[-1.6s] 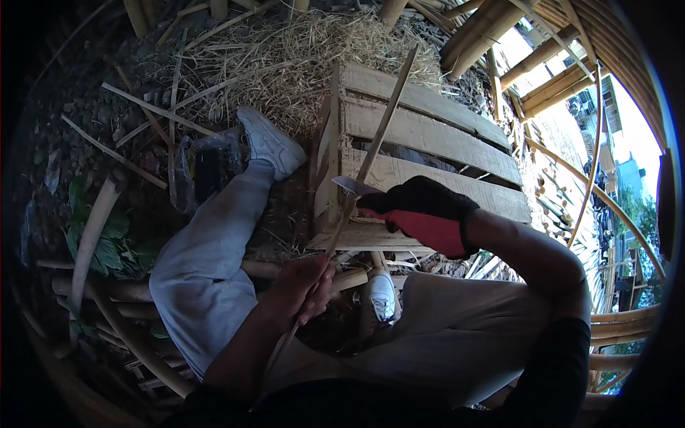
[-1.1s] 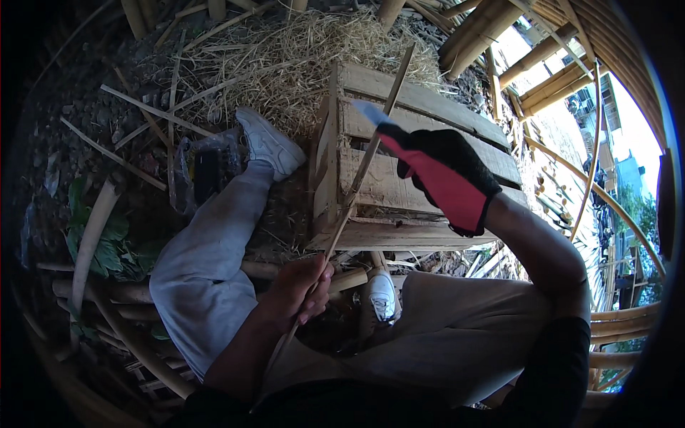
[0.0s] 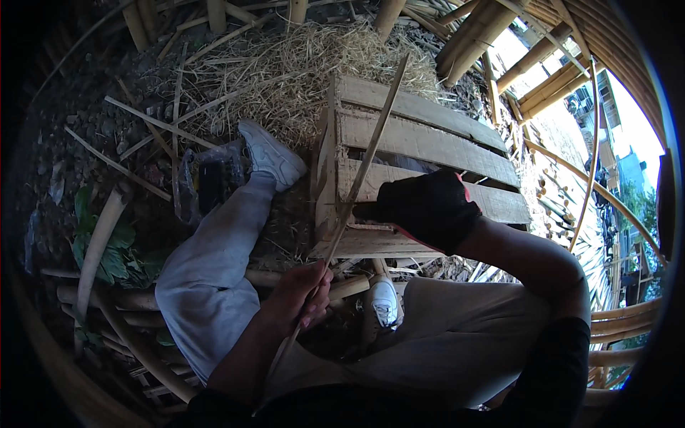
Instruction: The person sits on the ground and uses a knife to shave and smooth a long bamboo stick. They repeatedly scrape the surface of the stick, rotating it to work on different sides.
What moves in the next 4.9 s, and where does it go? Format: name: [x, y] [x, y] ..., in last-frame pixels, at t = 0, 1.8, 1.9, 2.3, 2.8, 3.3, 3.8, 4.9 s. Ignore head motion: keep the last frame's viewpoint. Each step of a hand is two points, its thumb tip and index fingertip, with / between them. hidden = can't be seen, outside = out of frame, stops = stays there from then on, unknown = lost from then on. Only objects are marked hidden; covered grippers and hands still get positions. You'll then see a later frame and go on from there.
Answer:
long thin bamboo strip: [335, 240] [351, 239] stops
knife with steel blade: [361, 209] hidden hidden [357, 179] [357, 183] [355, 183] [360, 186] hidden
left hand: [316, 260]/[324, 284] [347, 225]/[336, 224] [347, 225]/[337, 224] [351, 226]/[336, 226] [344, 227]/[330, 240] [345, 234]/[328, 244] [356, 232]/[334, 246] [351, 232]/[329, 254]
right hand: [371, 202]/[375, 197] [372, 203]/[366, 171] [371, 203]/[365, 171] [376, 208]/[366, 174] [372, 207]/[369, 178] [373, 207]/[371, 179] [377, 205]/[377, 182] [375, 203]/[377, 184]

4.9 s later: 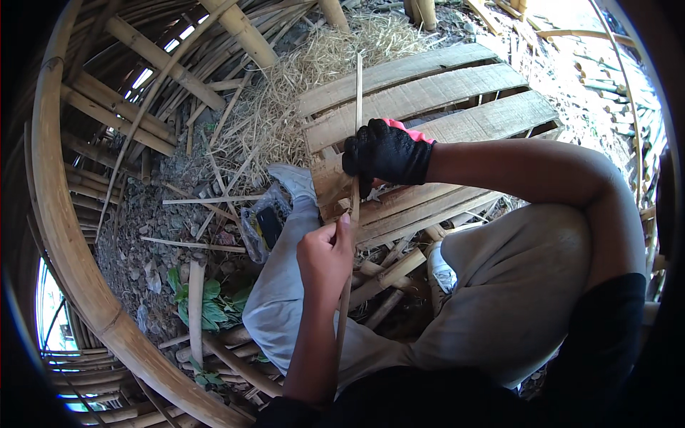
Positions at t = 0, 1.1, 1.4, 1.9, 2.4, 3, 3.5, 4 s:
left hand: [345, 217]/[341, 243] [352, 220]/[348, 208] [350, 220]/[347, 209] [349, 220]/[347, 211] [349, 220]/[340, 215] [328, 247]/[328, 247] [259, 167]/[266, 156] [337, 242]/[356, 258]

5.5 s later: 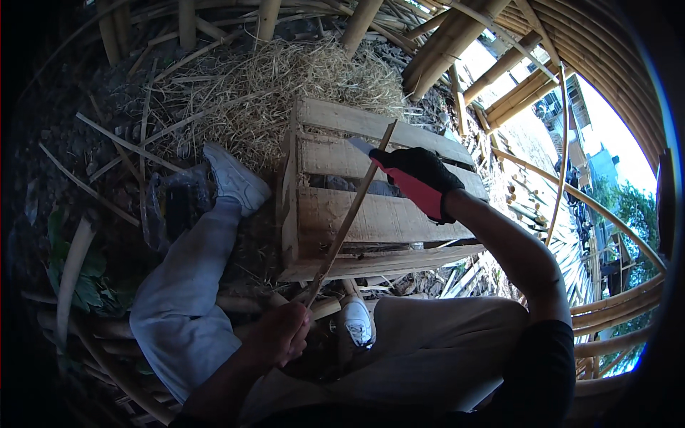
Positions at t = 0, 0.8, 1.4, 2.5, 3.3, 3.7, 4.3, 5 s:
knife with steel blade: [374, 153] [372, 155] [368, 164] [365, 185] [380, 165] [374, 179] [379, 175] [377, 185]
left hand: [302, 305]/[307, 326] [301, 302]/[306, 325] [301, 302]/[305, 325] [311, 299]/[313, 322] [306, 295]/[313, 315] [309, 292]/[315, 313] stops
right hand: [381, 153]/[393, 173] [380, 166]/[392, 184] [378, 173]/[385, 186] [386, 157]/[397, 184] [386, 148]/[395, 183] [386, 151]/[395, 181] [389, 152]/[399, 173] [388, 159]/[395, 176]

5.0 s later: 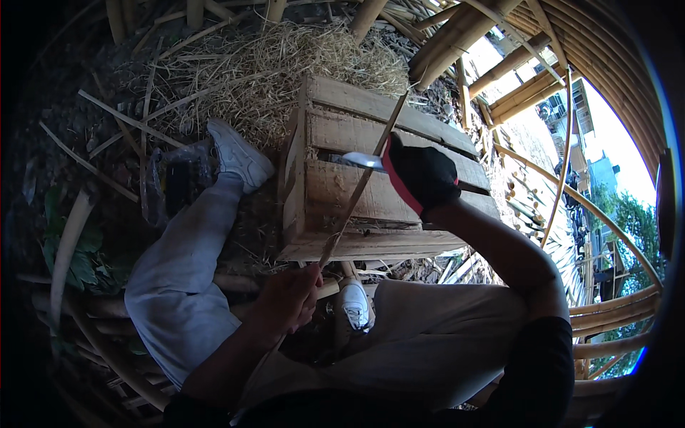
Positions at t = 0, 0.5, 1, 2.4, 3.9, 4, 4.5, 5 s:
long thin bamboo strip: [327, 250] [328, 249] [331, 248] [326, 249] [295, 233] [302, 233] [298, 236] [294, 241]
knife with steel blade: [382, 164] [382, 156] [380, 163] [375, 161] [371, 146] [375, 121] [347, 146] [340, 167]
left hand: [313, 268]/[319, 290] [310, 269]/[317, 291] [312, 269]/[317, 292] [304, 270]/[314, 294] [276, 257]/[289, 281] [280, 263]/[291, 285] [285, 261]/[291, 284] [284, 256]/[289, 279]
right hand: [395, 138]/[400, 156] [394, 139]/[399, 143] [391, 140]/[400, 157] [376, 177]/[384, 174] [378, 152]/[386, 162] [375, 140]/[384, 147] [358, 155]/[365, 160] [351, 177]/[356, 184]

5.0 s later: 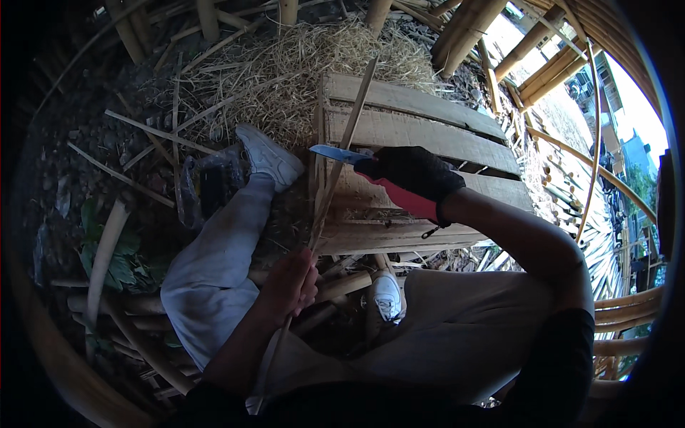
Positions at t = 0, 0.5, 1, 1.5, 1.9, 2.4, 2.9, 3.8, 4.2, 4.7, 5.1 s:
long thin bamboo strip: [316, 233] [311, 242] [293, 205] [317, 183] [307, 128] [305, 115] [287, 116] [335, 219] [335, 227] [326, 227] [335, 228]
knife with steel blade: [356, 159] [373, 157] [440, 165] [448, 177] [460, 129] [463, 99] [468, 122] [451, 136] [394, 153] [387, 143] [376, 165]
slatted wooden crate: [414, 168] [414, 168] [414, 168] [414, 174] [412, 161] [411, 154] [415, 162] stops
left hand: [306, 248]/[312, 270] [300, 261]/[308, 284] [299, 220]/[299, 240] [334, 173]/[307, 190] [335, 106]/[306, 120] [341, 76]/[318, 91] [324, 62]/[313, 80] [318, 244]/[331, 258] [315, 259]/[325, 280] [306, 259]/[314, 286] [312, 260]/[320, 287]
right hand: [366, 168]/[374, 175] [386, 170]/[386, 173] [449, 179]/[446, 180] [451, 183]/[458, 190] [464, 137]/[465, 143] [467, 109]/[465, 109] [470, 134]/[472, 137] [467, 149]/[461, 157] [405, 168]/[405, 175] [390, 159]/[396, 171] [387, 173]/[389, 185]

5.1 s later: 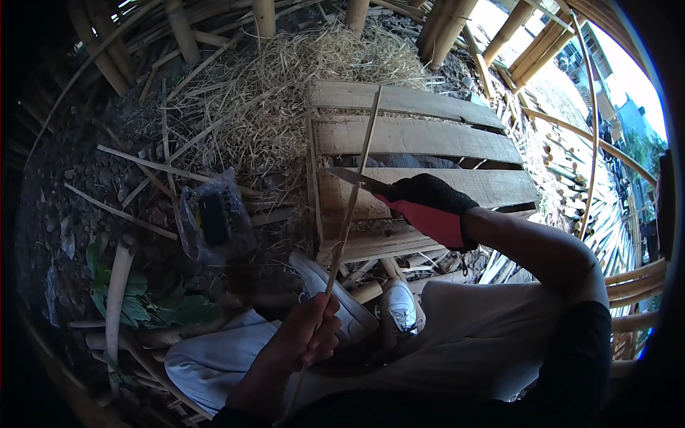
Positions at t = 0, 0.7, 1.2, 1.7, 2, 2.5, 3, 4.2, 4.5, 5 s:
knife with steel blade: [371, 185] [369, 188] [364, 209] [348, 235] [347, 237] [344, 233] [357, 162] [341, 228] stops
right hand: [384, 193]/[388, 203] [382, 169]/[405, 194] [381, 174]/[398, 194] [376, 205]/[390, 224] [363, 225]/[376, 229] [366, 239]/[369, 246] [371, 194]/[376, 205] [354, 237]/[352, 211] [363, 230]/[341, 206] [367, 241]/[360, 230]

